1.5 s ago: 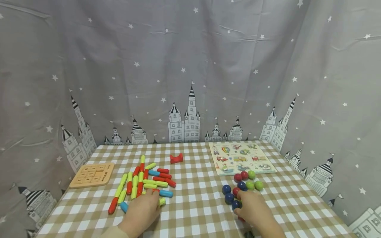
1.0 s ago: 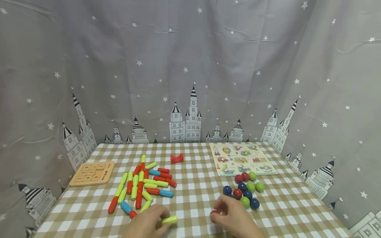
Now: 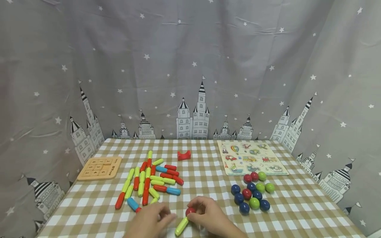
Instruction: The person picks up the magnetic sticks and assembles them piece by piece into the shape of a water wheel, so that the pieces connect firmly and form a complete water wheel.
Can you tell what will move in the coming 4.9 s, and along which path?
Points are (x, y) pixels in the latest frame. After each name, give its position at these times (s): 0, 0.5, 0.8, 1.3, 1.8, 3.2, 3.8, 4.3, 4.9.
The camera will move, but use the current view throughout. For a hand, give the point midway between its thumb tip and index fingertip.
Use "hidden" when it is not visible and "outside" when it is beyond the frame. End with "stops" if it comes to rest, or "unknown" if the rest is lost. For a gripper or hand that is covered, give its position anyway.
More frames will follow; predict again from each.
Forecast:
yellow magnetic stick: (182, 226) (186, 226) (188, 227) (192, 230) (197, 227) (199, 226) (200, 218) (198, 216) (196, 213)
yellow magnetic stick: (154, 202) (153, 202) (167, 208) (176, 216) (177, 224) (180, 229) (187, 230) (187, 229) (194, 230)
yellow magnetic stick: (154, 193) (154, 193) (154, 193) (154, 193) hidden (177, 215) (176, 221) (176, 220) (180, 230)
red magnetic stick: (139, 210) (139, 210) (139, 210) (139, 210) hidden hidden (142, 216) (150, 209) (171, 217)
left hand: (166, 214) (147, 206) (161, 208) (171, 218) (154, 197) (170, 217) (139, 211) (142, 212) (163, 219)

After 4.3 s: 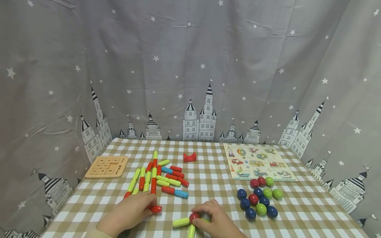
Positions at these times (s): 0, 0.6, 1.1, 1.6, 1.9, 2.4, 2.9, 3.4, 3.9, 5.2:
yellow magnetic stick: (203, 219) (201, 216) (199, 215) (199, 215) (199, 215) (197, 206) (195, 206) (192, 205) (191, 206) (188, 207)
yellow magnetic stick: (191, 231) (198, 233) (200, 234) (201, 234) (201, 234) (202, 229) (203, 225) (204, 220) (205, 220) (202, 219)
yellow magnetic stick: (181, 222) (185, 232) (187, 232) (188, 232) (187, 232) (192, 234) (192, 234) (198, 235) (200, 235) (194, 232)
red magnetic stick: (155, 209) (176, 219) (177, 223) (177, 223) (177, 223) (178, 229) (179, 231) (185, 232) (186, 232) (179, 232)
red magnetic stick: (151, 196) (151, 196) (152, 195) (153, 194) (153, 196) (166, 218) (174, 218) (182, 223) (179, 223) (177, 222)
light blue magnetic stick: (139, 203) (139, 203) (139, 203) (139, 203) (139, 203) (139, 203) (139, 203) (139, 203) (147, 207) (179, 212)
left hand: (147, 212) (168, 220) (157, 200) (148, 196) (148, 198) (162, 210) (170, 220) (173, 217) (141, 208) (174, 212)
right hand: (184, 214) (183, 215) (183, 217) (183, 217) (183, 217) (183, 218) (183, 218) (183, 218) (183, 217) (229, 189)

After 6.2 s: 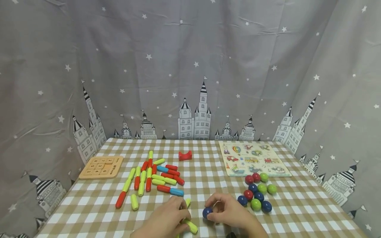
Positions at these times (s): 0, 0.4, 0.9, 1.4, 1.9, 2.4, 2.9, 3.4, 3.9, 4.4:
yellow magnetic stick: (188, 204) (183, 200) (188, 205) (188, 208) (191, 213) (191, 214) (192, 220) (188, 229) stops
yellow magnetic stick: (190, 226) (191, 216) (190, 224) (190, 228) (188, 234) (186, 230) (179, 230) (172, 232) stops
red magnetic stick: hidden hidden hidden hidden hidden hidden (180, 203) (178, 211) hidden hidden
light blue magnetic stick: hidden hidden hidden (178, 200) (185, 200) (184, 205) (189, 211) (192, 219) (194, 217) (194, 215)
dark blue magnetic ball: (208, 213) (202, 217) (200, 229) (199, 233) (196, 237) hidden hidden hidden hidden hidden
dark blue magnetic ball: (242, 200) (242, 200) (236, 198) (230, 195) (203, 209) (203, 211) (205, 221) (200, 237) stops
dark blue magnetic ball: (245, 211) (245, 211) (245, 211) (245, 211) (245, 211) (245, 215) (232, 203) (210, 212) (208, 214) (204, 214)
left hand: (184, 225) (182, 219) (182, 224) (184, 224) (186, 225) (177, 218) (175, 223) (181, 216) (185, 216) (184, 214)
right hand: (199, 211) (195, 215) (233, 195) (218, 197) (195, 207) (234, 199) (221, 201) (201, 208) (200, 210) (206, 199)

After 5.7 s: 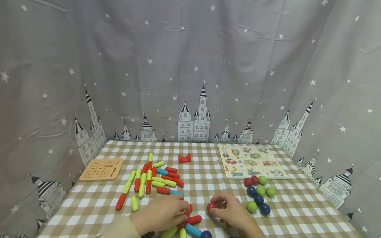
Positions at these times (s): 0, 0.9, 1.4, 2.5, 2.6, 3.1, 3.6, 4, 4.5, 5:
yellow magnetic stick: (169, 233) (173, 236) outside hidden hidden hidden hidden (178, 218) (184, 216) (184, 215)
yellow magnetic stick: hidden hidden hidden (195, 209) (194, 209) (192, 211) (190, 212) (192, 214) (199, 224) (206, 222)
red magnetic stick: (189, 210) (186, 213) (187, 210) (199, 230) (199, 228) (198, 221) (196, 222) (198, 224) (195, 236) (201, 237)
red magnetic stick: (193, 220) (196, 218) (193, 219) outside outside (189, 236) (188, 235) (189, 236) (184, 237) outside
light blue magnetic stick: (193, 230) (195, 230) (195, 231) outside outside (179, 237) (179, 235) (179, 237) (173, 237) (177, 237)
dark blue magnetic ball: hidden hidden hidden (162, 207) (162, 207) (160, 208) hidden hidden hidden (182, 199)
dark blue magnetic ball: (206, 235) (208, 234) (208, 235) hidden hidden hidden hidden hidden outside hidden
red magnetic ball: (211, 208) (206, 213) (205, 214) hidden hidden hidden hidden hidden hidden hidden
green magnetic ball: (251, 207) (251, 207) hidden (212, 212) (213, 213) (209, 218) (209, 221) (212, 225) outside outside
dark blue magnetic ball: (264, 209) (264, 209) (264, 209) (264, 209) (264, 209) (264, 209) (247, 208) (233, 208) (215, 208) (215, 214)
dark blue magnetic ball: (251, 192) (251, 192) (251, 192) (251, 192) (251, 192) (251, 192) (251, 192) (249, 191) (243, 199) (242, 206)
left hand: (183, 218) (184, 219) (180, 226) (190, 229) (188, 228) (188, 221) (177, 222) (180, 224) (181, 224) (194, 222)
right hand: (202, 207) (207, 201) (237, 201) (202, 206) (202, 207) (201, 210) (252, 200) (245, 199) (206, 203) (205, 208)

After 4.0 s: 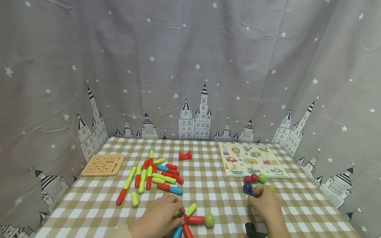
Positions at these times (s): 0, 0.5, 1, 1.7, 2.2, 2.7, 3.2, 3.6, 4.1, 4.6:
yellow magnetic stick: hidden hidden hidden (175, 219) (172, 222) (171, 227) stops
yellow magnetic stick: (177, 214) (182, 212) (183, 210) (184, 208) (180, 211) stops
yellow magnetic stick: (190, 210) (197, 220) (204, 218) (200, 217) (197, 216) stops
red magnetic stick: (196, 220) (193, 232) (200, 233) stops
dark blue magnetic ball: hidden hidden (181, 195) (181, 197) (175, 199) stops
dark blue magnetic ball: hidden hidden (163, 210) (160, 216) (158, 219) (157, 226) (156, 231) stops
green magnetic ball: (210, 221) outside outside stops
dark blue magnetic ball: (231, 205) (213, 204) (213, 211) (212, 212) (208, 209) (205, 207) stops
dark blue magnetic ball: (248, 188) (242, 196) (240, 203) (240, 203) (240, 203) (240, 203) (240, 203) (239, 202) (243, 197) (247, 192)
left hand: (178, 219) (180, 220) (193, 218) (171, 205) (159, 221) (158, 226) (159, 209) (156, 197) (157, 187) (158, 191)
right hand: (244, 196) (205, 200) (204, 205) (207, 198) (198, 207) (197, 204) (207, 194) (228, 197) (238, 186) unknown

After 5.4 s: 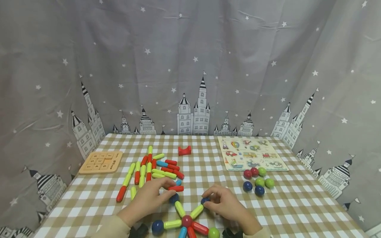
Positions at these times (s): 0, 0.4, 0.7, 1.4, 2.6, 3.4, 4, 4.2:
red magnetic ball: (187, 221) (187, 221) (187, 221) (187, 221) (191, 213) stops
yellow magnetic stick: (173, 224) (173, 224) (173, 224) (173, 224) (177, 215) stops
yellow magnetic stick: (180, 209) (180, 209) (180, 209) (180, 209) (188, 200) stops
yellow magnetic stick: (197, 212) (197, 212) (197, 212) (197, 212) (200, 204) stops
dark blue magnetic ball: (174, 198) (175, 197) (175, 196) (177, 195) (186, 189) stops
dark blue magnetic ball: (158, 227) (158, 227) (158, 227) (158, 227) (163, 216) (164, 217) (164, 211) (165, 209)
dark blue magnetic ball: (205, 202) (205, 202) (205, 201) (204, 201) (208, 195) stops
red magnetic stick: (176, 189) (187, 196) (186, 195) (189, 197) (197, 193) stops
light blue magnetic stick: (179, 182) (179, 182) (179, 182) (179, 182) (170, 188) (171, 200) (173, 202) (175, 201)
left hand: (171, 186) (178, 196) (178, 196) (179, 197) (164, 189) (163, 202) (168, 206) (168, 208)
right hand: (196, 200) (196, 199) (196, 199) (196, 198) (198, 194) stops

